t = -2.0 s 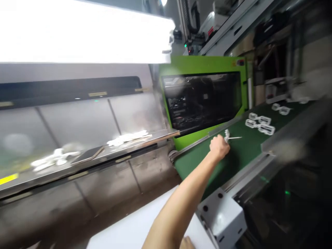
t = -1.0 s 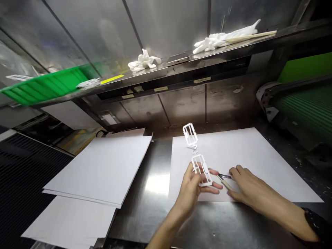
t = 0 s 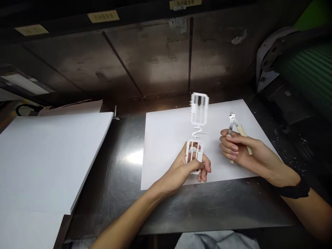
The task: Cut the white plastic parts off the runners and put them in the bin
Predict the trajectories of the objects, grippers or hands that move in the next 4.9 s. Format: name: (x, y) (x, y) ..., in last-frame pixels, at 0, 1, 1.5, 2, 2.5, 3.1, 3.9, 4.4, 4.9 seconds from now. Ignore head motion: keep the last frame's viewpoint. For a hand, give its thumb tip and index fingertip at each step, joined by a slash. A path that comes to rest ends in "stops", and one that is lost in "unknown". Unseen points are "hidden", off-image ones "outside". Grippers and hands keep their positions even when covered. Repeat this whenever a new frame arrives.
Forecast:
white plastic frame part: (194, 156) (194, 159) (193, 159) (198, 166) (198, 164) (190, 155) (195, 160) (195, 155) (198, 159)
white plastic frame part: (199, 109) (181, 113) (179, 109) (197, 113) (191, 113) (202, 108) (202, 112) (214, 112) (233, 120)
white S-shaped plastic runner: (197, 133) (187, 134) (186, 133) (198, 141) (194, 137) (195, 130) (197, 136) (202, 139) (212, 145)
cream-handled cutters: (236, 135) (240, 128) (240, 128) (242, 126) (244, 128) (256, 126) (228, 151) (224, 154) (226, 160)
left hand: (204, 166)/(204, 159) (184, 141)/(207, 147) (184, 141)/(208, 147) (189, 146)/(218, 162) (188, 144)/(215, 156) (201, 145)/(193, 152) (191, 140)/(206, 149) (207, 154)/(208, 159) (212, 161)/(210, 168)
right hand: (225, 139)/(225, 138) (231, 131)/(221, 135) (230, 133)/(223, 134) (230, 135)/(223, 141) (228, 137)/(223, 140) (220, 141)/(217, 139) (219, 153)/(217, 154) (222, 160)/(222, 161) (223, 167)/(223, 168)

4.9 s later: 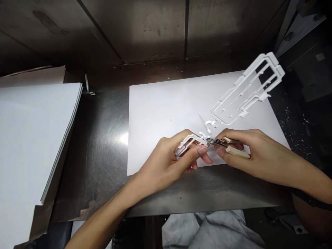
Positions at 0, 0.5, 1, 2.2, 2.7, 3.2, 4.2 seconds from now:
white plastic frame part: (191, 144) (194, 148) (196, 151) (195, 147) (188, 143) (177, 133) hidden
white plastic frame part: (248, 89) (242, 105) (245, 112) (250, 111) (208, 110) stops
white S-shaped plastic runner: (210, 127) (209, 135) (209, 141) (210, 138) (207, 116) stops
cream-handled cutters: (229, 147) (232, 153) (234, 156) (228, 150) (220, 145) (231, 122) (236, 121)
left hand: (208, 148)/(205, 155) (211, 154)/(212, 163) (215, 163)/(212, 165) (210, 156)/(206, 159) (207, 151)/(203, 154) (196, 133)/(193, 128) (162, 121)/(164, 122)
right hand: (220, 152)/(219, 153) (215, 160)/(223, 165) (217, 164)/(227, 167) (221, 152)/(223, 159) (212, 149)/(228, 158) (226, 121)/(221, 109) (217, 124)/(225, 137)

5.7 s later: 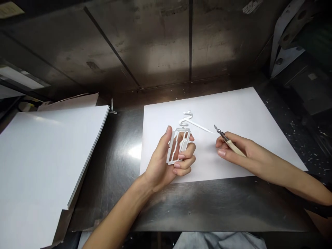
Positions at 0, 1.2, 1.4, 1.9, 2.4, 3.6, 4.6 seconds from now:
white plastic frame part: (179, 146) (189, 152) (191, 155) (191, 159) (194, 161) (195, 152) (177, 149)
white S-shaped plastic runner: (186, 119) (203, 135) (207, 138) (211, 145) (214, 148) (209, 129) (209, 129)
cream-handled cutters: (228, 142) (230, 157) (232, 161) (233, 163) (233, 166) (237, 152) (216, 137)
left hand: (175, 124)/(192, 144) (208, 154)/(202, 155) (207, 157)/(204, 163) (211, 161)/(208, 170) (211, 164)/(210, 176) (209, 157)/(208, 159) (190, 153)/(183, 159)
right hand: (215, 152)/(218, 151) (219, 168)/(228, 170) (218, 174)/(228, 176) unknown

